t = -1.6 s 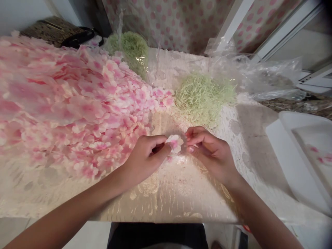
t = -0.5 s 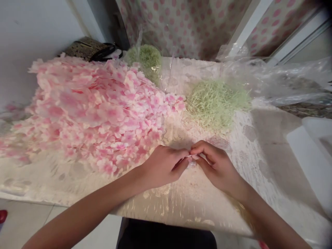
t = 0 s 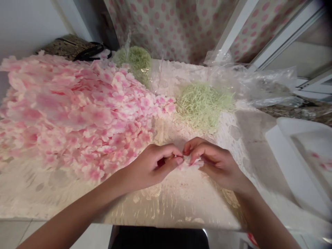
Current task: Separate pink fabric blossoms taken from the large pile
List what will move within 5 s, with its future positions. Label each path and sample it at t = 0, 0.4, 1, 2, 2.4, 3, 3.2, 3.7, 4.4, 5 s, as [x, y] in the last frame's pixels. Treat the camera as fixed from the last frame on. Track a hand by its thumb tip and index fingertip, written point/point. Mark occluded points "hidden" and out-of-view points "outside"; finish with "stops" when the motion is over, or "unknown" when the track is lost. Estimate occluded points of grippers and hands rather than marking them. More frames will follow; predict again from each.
pink blossom sprig on green stem: [191, 161] [192, 166] [187, 172] [180, 188] [130, 241] [152, 198] [148, 175] [145, 174] [147, 174] hidden
pink fabric blossom: hidden hidden hidden hidden hidden [164, 108] [168, 109] [171, 142] [169, 141] [178, 141]
left hand: [181, 160]/[181, 165] [180, 168]/[182, 172] [177, 173]/[175, 183] [180, 181]/[177, 186] [171, 237]/[168, 246] [178, 174]/[175, 179] [170, 141]/[164, 145] [170, 145]/[157, 153] [165, 139]/[160, 152] [166, 145]/[173, 140]
right hand: [193, 162]/[192, 165] [193, 166]/[190, 170] [186, 171]/[186, 175] [184, 179]/[183, 173] [183, 153]/[178, 155] [172, 101]/[167, 92] [170, 110]/[173, 91] [180, 121]/[173, 108] [170, 101]/[165, 88] [184, 140]/[187, 125]

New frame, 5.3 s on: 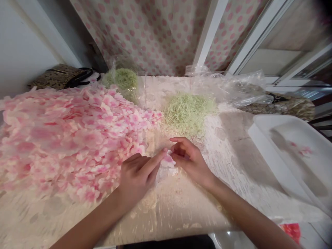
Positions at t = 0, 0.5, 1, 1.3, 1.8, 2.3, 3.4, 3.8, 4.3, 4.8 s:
pink fabric blossom: [168, 160] [171, 160] [169, 152] [167, 158] stops
left hand: [154, 161]/[168, 150] [157, 160]/[168, 152] [161, 155]/[152, 169] [164, 159]/[159, 170] [164, 158]/[163, 169] [166, 158]/[165, 166] [164, 160]/[163, 169] [166, 160]/[159, 166] [170, 162]/[163, 164] [171, 161]/[166, 161]
right hand: [171, 156]/[170, 142] [173, 159]/[173, 142] [178, 153]/[177, 158] [172, 162]/[170, 166] [171, 160]/[167, 164] [171, 160]/[167, 164] [173, 158]/[168, 162] [169, 163]/[176, 158] [170, 159]/[178, 150] [169, 162]/[174, 148]

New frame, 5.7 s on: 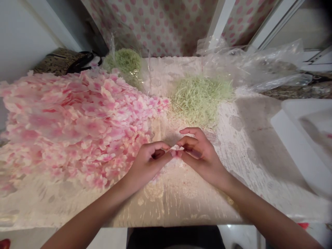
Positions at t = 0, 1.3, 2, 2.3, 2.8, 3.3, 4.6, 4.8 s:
pink blossom sprig on green stem: [156, 176] [169, 178] [167, 181] [164, 184] [160, 204] [162, 186] [164, 173] [164, 174]
pink fabric blossom: [177, 150] [177, 151] [177, 155] [176, 161] [181, 188] [178, 164] [173, 153] [172, 154]
left hand: [176, 153]/[171, 160] [177, 156]/[171, 165] [178, 159]/[169, 167] [176, 163]/[160, 171] [176, 186]/[161, 187] [176, 165]/[161, 168] [173, 153]/[163, 166] [173, 154]/[165, 167]
right hand: [178, 153]/[180, 135] [180, 151]/[183, 137] [179, 154]/[181, 139] [184, 145]/[184, 137] [176, 140]/[170, 144] [180, 137]/[175, 138] [174, 159]/[175, 156] [173, 159]/[175, 158]

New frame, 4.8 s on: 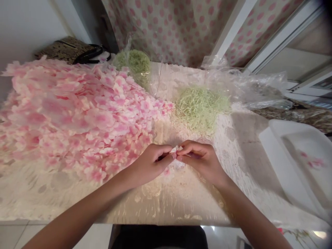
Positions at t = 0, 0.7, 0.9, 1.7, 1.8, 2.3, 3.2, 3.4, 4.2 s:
pink blossom sprig on green stem: [167, 171] [179, 178] [181, 176] [177, 183] [178, 181] [178, 185] [195, 169] outside [317, 180]
pink fabric blossom: [176, 154] [189, 162] [191, 167] [187, 165] [186, 165] [187, 167] [223, 147] outside outside
left hand: [176, 153]/[168, 165] [180, 166]/[184, 164] [177, 161]/[179, 168] [180, 165]/[176, 171] [179, 166]/[176, 171] [178, 170]/[176, 172] [175, 145]/[182, 143] [161, 131]/[172, 125] [147, 120]/[146, 133]
right hand: [177, 158]/[179, 157] [190, 161]/[195, 159] [192, 172]/[195, 172] [190, 173]/[189, 171] [188, 174]/[187, 171] [184, 173]/[186, 171] [223, 148]/[227, 151] [323, 163]/outside unknown

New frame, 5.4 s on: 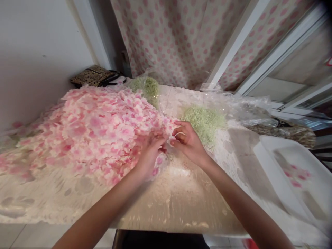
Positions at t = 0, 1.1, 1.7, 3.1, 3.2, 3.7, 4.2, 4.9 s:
pink fabric blossom: [171, 139] [173, 148] [175, 144] [183, 154] stops
left hand: [167, 137]/[164, 137] [178, 147]/[174, 149] [177, 144]/[173, 148] [184, 153]/[180, 153] [184, 152]/[180, 149] [186, 153]/[181, 154] [186, 155]/[184, 156] [187, 156]/[184, 157]
right hand: [172, 142]/[175, 125] [158, 127]/[162, 128] [179, 138]/[180, 135] [186, 157]/[186, 143] [186, 156]/[187, 142] [187, 154]/[191, 139] stops

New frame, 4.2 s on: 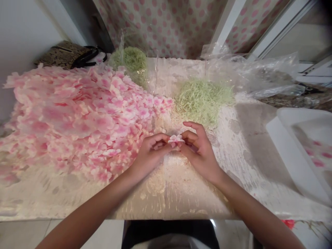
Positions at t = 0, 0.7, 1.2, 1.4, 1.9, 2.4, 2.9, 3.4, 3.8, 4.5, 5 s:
pink fabric blossom: [176, 140] [176, 143] [158, 127] [161, 127] [171, 136] [177, 143] [178, 146] [207, 119] [205, 117] [203, 123] [192, 147]
thin green plastic stem: hidden hidden hidden hidden hidden hidden hidden hidden [179, 112] [173, 126] [178, 140]
left hand: [177, 145]/[175, 146] [178, 146]/[175, 147] [157, 128]/[153, 129] [160, 130]/[156, 131] [169, 138]/[168, 138] [176, 146]/[176, 146] [175, 147]/[176, 148] [175, 129]/[177, 128] [183, 114]/[181, 120] [176, 127]/[174, 128] [183, 144]/[179, 143]
right hand: [179, 143]/[183, 125] [178, 144]/[181, 127] [186, 145]/[181, 147] [184, 144]/[178, 146] [181, 145]/[182, 146] [179, 149]/[184, 150] [177, 148]/[178, 145] [204, 121]/[207, 121] [205, 117]/[208, 118] [202, 125]/[204, 127] [191, 149]/[196, 149]

